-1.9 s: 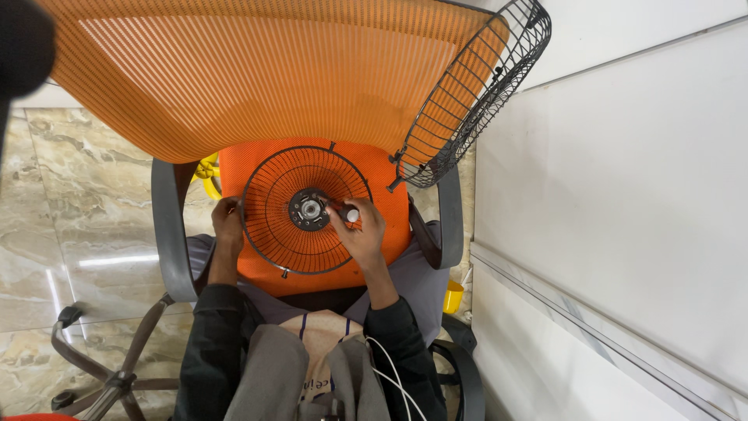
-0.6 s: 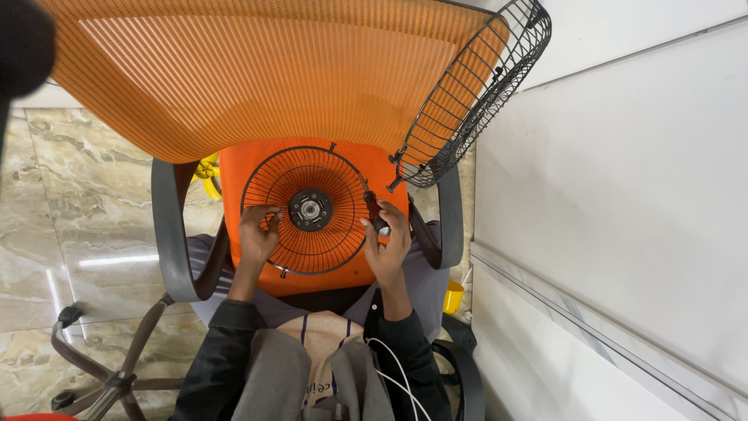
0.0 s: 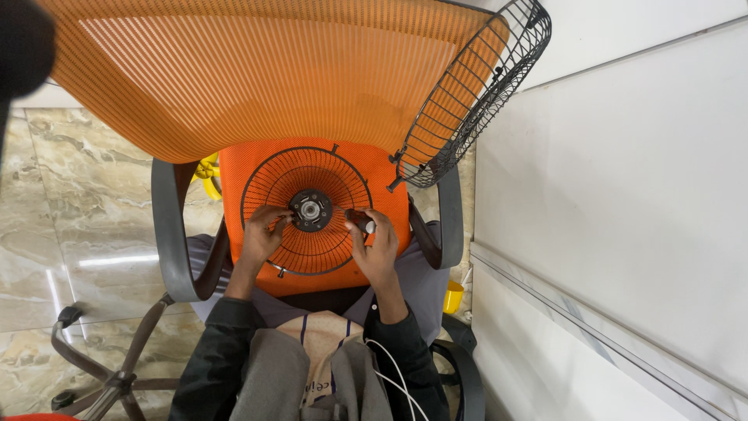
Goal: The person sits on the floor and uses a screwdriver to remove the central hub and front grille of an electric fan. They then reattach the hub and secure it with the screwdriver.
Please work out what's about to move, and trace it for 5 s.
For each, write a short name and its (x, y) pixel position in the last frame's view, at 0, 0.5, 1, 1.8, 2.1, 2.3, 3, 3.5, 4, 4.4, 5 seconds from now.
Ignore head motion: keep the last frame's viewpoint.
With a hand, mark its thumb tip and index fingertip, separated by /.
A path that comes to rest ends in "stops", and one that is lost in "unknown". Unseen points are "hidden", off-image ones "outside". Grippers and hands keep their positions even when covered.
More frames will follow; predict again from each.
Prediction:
dark red screwdriver with white cap: (360, 221) (345, 226) (332, 235) (321, 238) (316, 240) (312, 243) (298, 246) (302, 241) (296, 246) (292, 248) (288, 250)
left hand: (287, 219)/(289, 212) (302, 226)/(304, 220) (304, 228)/(306, 220) (304, 228)/(305, 220) (303, 228)/(305, 220) (302, 229)/(305, 220) (308, 234)/(307, 223) (302, 232)/(304, 223) (299, 233)/(304, 224) stops
right hand: (348, 224)/(367, 212) (331, 232)/(349, 215) (318, 243)/(333, 224) (309, 247)/(320, 225) (306, 249)/(314, 227) (312, 248)/(305, 234) (281, 252)/(292, 231) (288, 247)/(296, 228) (277, 261)/(279, 245) (279, 250)/(277, 237) (288, 262)/(281, 244)

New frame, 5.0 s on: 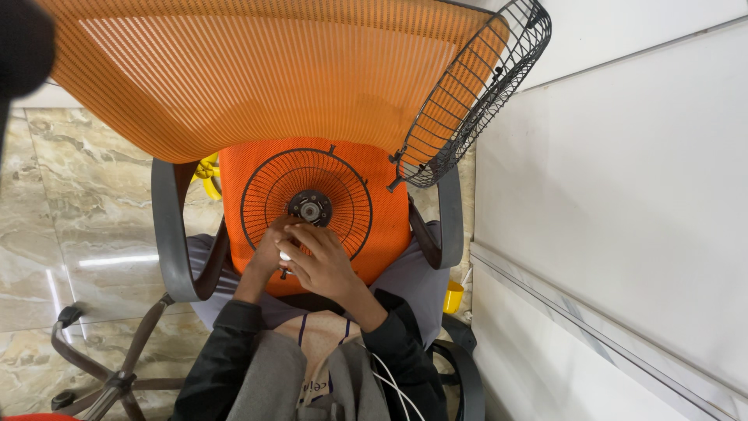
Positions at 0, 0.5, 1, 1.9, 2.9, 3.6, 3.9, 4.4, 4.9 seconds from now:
right hand: (289, 263)/(281, 244) (297, 256)/(289, 244) (305, 254)/(293, 239) (293, 253)/(283, 237) (291, 256)/(283, 243) (293, 262)/(270, 259) (286, 256)/(290, 244) (283, 250)/(292, 240) (282, 247)/(297, 239)

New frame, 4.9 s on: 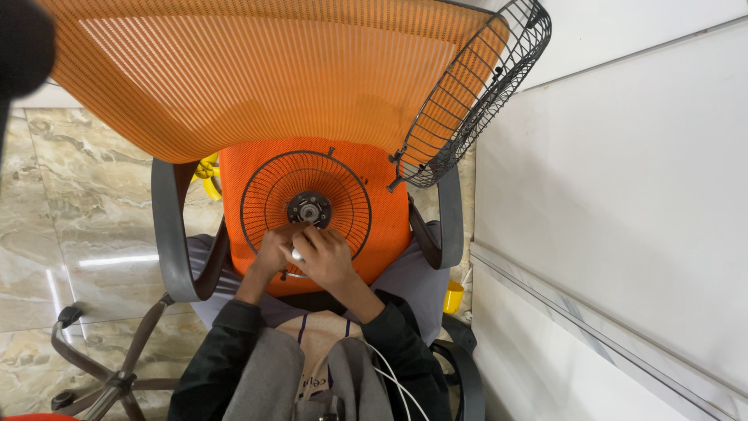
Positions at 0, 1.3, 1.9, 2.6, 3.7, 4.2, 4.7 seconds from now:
left hand: (306, 239)/(308, 229) (307, 241)/(313, 231) (308, 241)/(313, 230) (308, 238)/(311, 229) (291, 229)/(296, 209) (303, 228)/(307, 204) (307, 229)/(309, 212)
right hand: (282, 247)/(297, 238) (294, 266)/(273, 259) (297, 261)/(278, 257) (288, 261)/(282, 255) (298, 254)/(281, 243) (277, 247)/(278, 228) (273, 245)/(285, 225)

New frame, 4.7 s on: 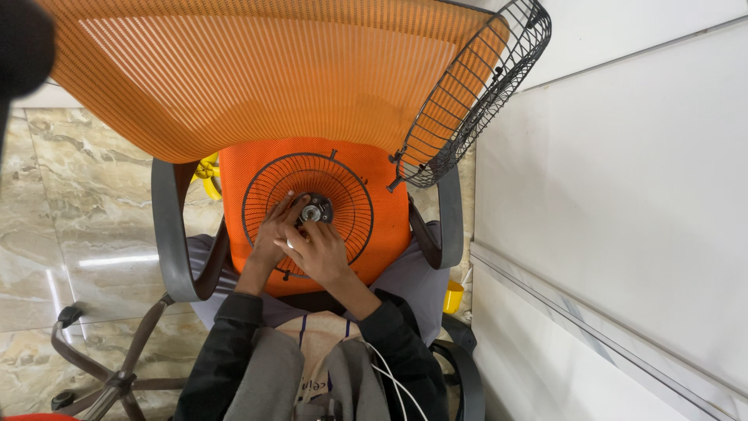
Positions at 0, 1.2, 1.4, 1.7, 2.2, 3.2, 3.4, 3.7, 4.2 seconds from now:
dark red screwdriver with white cap: (293, 241) (336, 211) (338, 209) (332, 207) (337, 210) (335, 212) (337, 212) (333, 214) (343, 221)
left hand: (308, 228)/(310, 212) (314, 216)/(309, 198) (313, 216)/(309, 196) (315, 216)/(309, 195) (305, 217)/(305, 197) (281, 213)/(274, 198) (288, 219)/(278, 200) (283, 211)/(282, 206) (230, 202)/(230, 201)
right hand: (274, 244)/(286, 225) (323, 216)/(337, 200) (324, 215)/(339, 199) (322, 214)/(337, 199) (327, 215)/(339, 200) (322, 212)/(332, 200) (325, 214)/(337, 199) (322, 217)/(332, 203) (331, 220)/(343, 207)

